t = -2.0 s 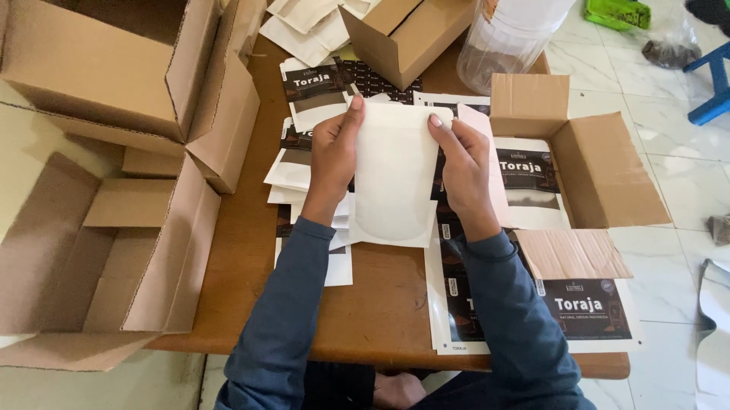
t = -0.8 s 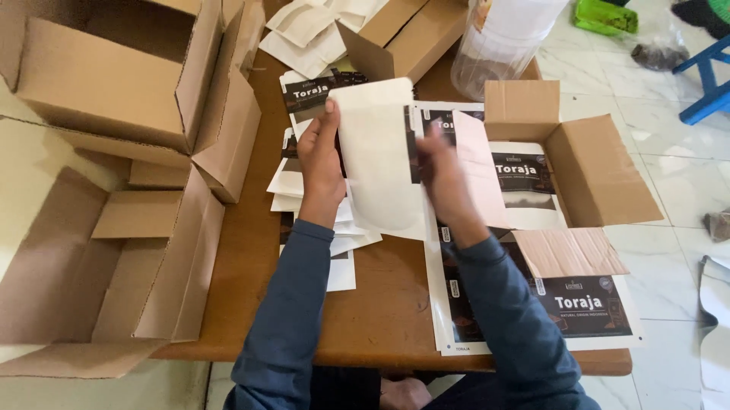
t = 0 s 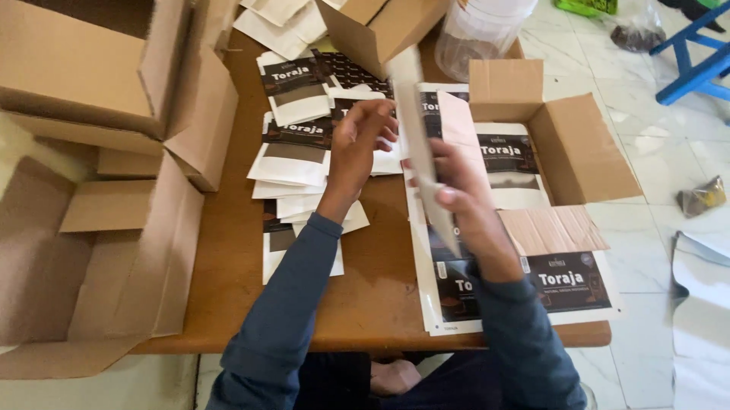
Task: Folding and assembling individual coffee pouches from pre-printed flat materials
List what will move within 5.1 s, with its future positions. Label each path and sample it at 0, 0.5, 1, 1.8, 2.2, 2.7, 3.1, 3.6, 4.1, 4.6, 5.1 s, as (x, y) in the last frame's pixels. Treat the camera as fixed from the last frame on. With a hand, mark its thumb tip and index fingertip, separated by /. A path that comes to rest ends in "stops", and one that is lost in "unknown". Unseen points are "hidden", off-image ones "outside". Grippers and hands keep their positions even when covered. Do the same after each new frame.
white coffee pouch with dark Toraja label: (422, 154) (569, 133) (544, 147) (526, 159) (505, 174) (445, 182) stops
small brown cardboard box: (520, 163) (520, 163) (524, 158) (510, 165) (472, 176) (432, 176) (422, 182) (419, 180) (425, 185) stops
left hand: (386, 106)/(392, 106) (484, 146)/(490, 133) (479, 171)/(468, 137) (476, 172)/(461, 132) (428, 181)/(425, 146) (373, 173)/(380, 151) (348, 170)/(365, 156) (337, 141)/(325, 101) (342, 148)/(337, 100) (354, 148)/(348, 100) (370, 146)/(366, 99)
right hand: (439, 199)/(423, 141) (515, 162)/(544, 151) (485, 172)/(525, 161) (489, 177)/(509, 166) (460, 215)/(464, 196) (482, 191)/(487, 167) (470, 173)/(496, 136) (497, 162)/(497, 139) (519, 148)/(517, 157) (518, 148)/(510, 151) (509, 149)/(495, 137)

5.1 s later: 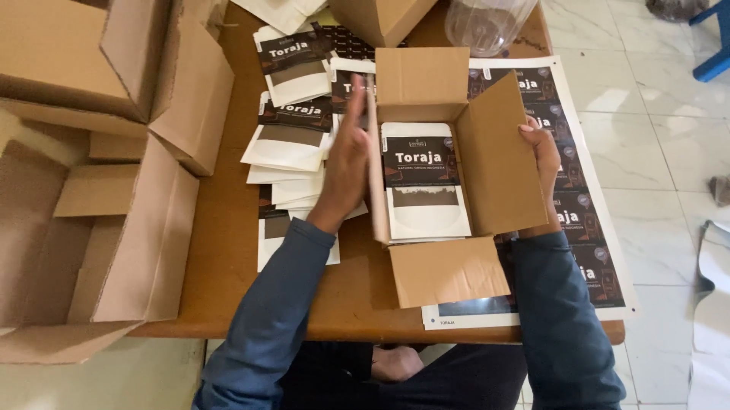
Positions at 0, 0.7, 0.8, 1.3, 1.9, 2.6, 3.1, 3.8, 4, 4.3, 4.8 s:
left hand: (360, 131)/(359, 77) (427, 170)/(425, 144) (426, 170)/(425, 143) (425, 167)/(424, 145) (416, 168)/(420, 146) (418, 165)/(417, 146) (416, 165)/(415, 144) (460, 200)/(432, 189) (446, 192)/(432, 188) (444, 193)/(432, 188) (418, 174)/(431, 160)
right hand: (520, 133)/(505, 119) (518, 127)/(503, 109) (522, 131)/(507, 114) (510, 154)/(531, 106) (470, 328)/(454, 232) (473, 248)/(472, 222) (461, 223)/(491, 177) (459, 225)/(492, 185) (458, 227)/(518, 180) (496, 223)/(563, 176) (452, 224)/(451, 202)

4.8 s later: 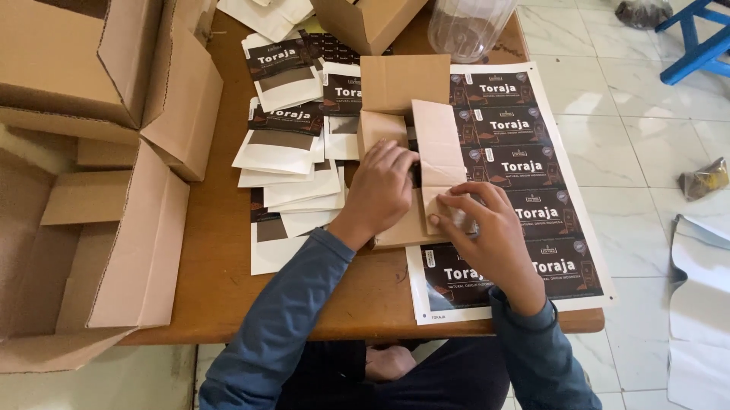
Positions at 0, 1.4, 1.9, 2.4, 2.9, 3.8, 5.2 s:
left hand: (406, 174)/(418, 160) (414, 169)/(386, 106) (410, 153)/(365, 91) (404, 139)/(385, 75) (388, 132)/(395, 120) (395, 150)/(419, 120) (408, 124)/(414, 111)
right hand: (440, 220)/(439, 200) (427, 98)/(448, 69) (435, 115)/(450, 83) (430, 118)/(457, 83) (425, 144)/(433, 121) (415, 151)/(434, 114) (448, 131)/(461, 106)

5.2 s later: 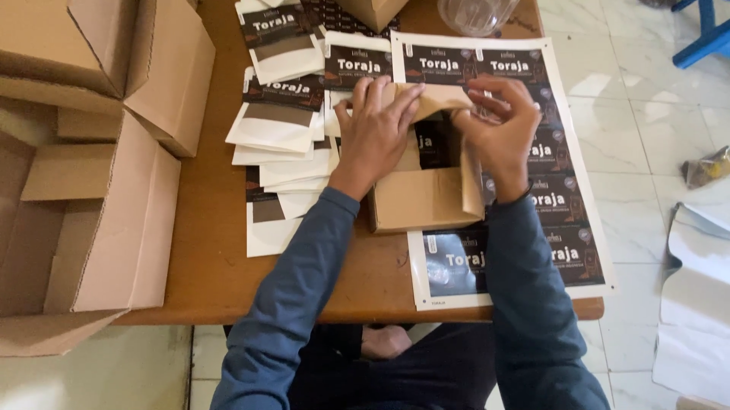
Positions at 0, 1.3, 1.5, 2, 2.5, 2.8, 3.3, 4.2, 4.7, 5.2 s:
small brown cardboard box: (425, 162) (419, 159) (423, 158) (424, 157) (424, 159) (429, 163) (443, 170) (424, 196) (431, 197) (433, 201)
left hand: (413, 102)/(419, 87) (404, 141)/(409, 90) (406, 148)/(409, 91) (424, 146)/(409, 85) (425, 138)/(403, 83) (419, 139)/(410, 99) (396, 198)/(379, 171) (424, 197)/(439, 179) (420, 183)/(437, 178) (419, 182)/(428, 175)
right hand: (456, 111)/(471, 83) (427, 136)/(419, 113) (433, 133)/(420, 114) (438, 134)/(425, 111) (435, 168)/(432, 141) (434, 209)/(433, 172) (466, 192)/(454, 168) (451, 201)/(441, 195) (414, 224)/(407, 206) (393, 224)/(417, 207)

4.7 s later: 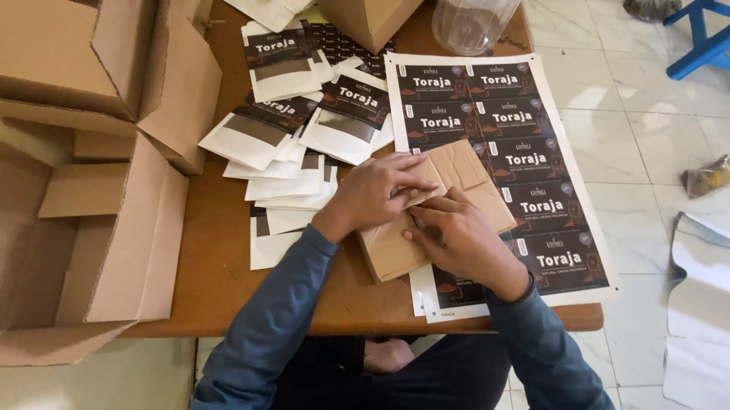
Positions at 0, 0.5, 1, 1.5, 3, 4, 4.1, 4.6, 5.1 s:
small brown cardboard box: (429, 207) (432, 211) (433, 210) (429, 210) (432, 223) (421, 205) (420, 204) (422, 204) (415, 209)
left hand: (418, 194)/(435, 190) (417, 194)/(426, 187) (412, 185)/(424, 183) (413, 185)/(425, 183) (443, 288)/(434, 192) (432, 195)/(432, 141) (431, 188)/(429, 142) (429, 170)/(429, 144) (422, 168)/(427, 146)
right hand: (413, 234)/(406, 216) (392, 234)/(416, 218) (422, 243)/(435, 232) (438, 275)/(437, 256) (485, 202)/(508, 175) (471, 133)/(468, 137) (468, 141)/(467, 142) (442, 169)/(460, 136) (423, 240)/(420, 223)

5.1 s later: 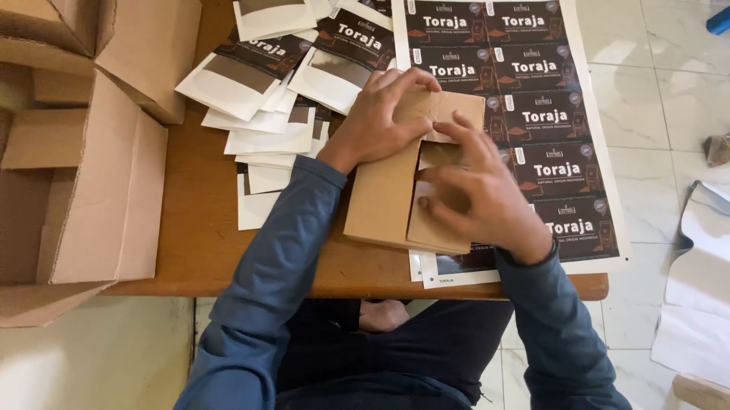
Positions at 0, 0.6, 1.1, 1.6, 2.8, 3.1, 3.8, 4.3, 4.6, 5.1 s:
left hand: (426, 121)/(434, 95) (431, 128)/(439, 99) (434, 133)/(441, 88) (430, 127)/(446, 97) (438, 103)/(430, 81) (427, 99)/(429, 87) (415, 90)/(417, 85) (392, 95)/(385, 82) (383, 113)/(375, 92) (407, 109)/(406, 87)
right hand: (423, 203)/(421, 184) (421, 203)/(427, 182) (417, 211)/(422, 184) (422, 213)/(418, 191) (399, 218)/(407, 182) (404, 197)/(419, 149) (379, 252)/(383, 227) (432, 211)/(465, 156) (440, 206)/(462, 147) (437, 130)/(440, 128)

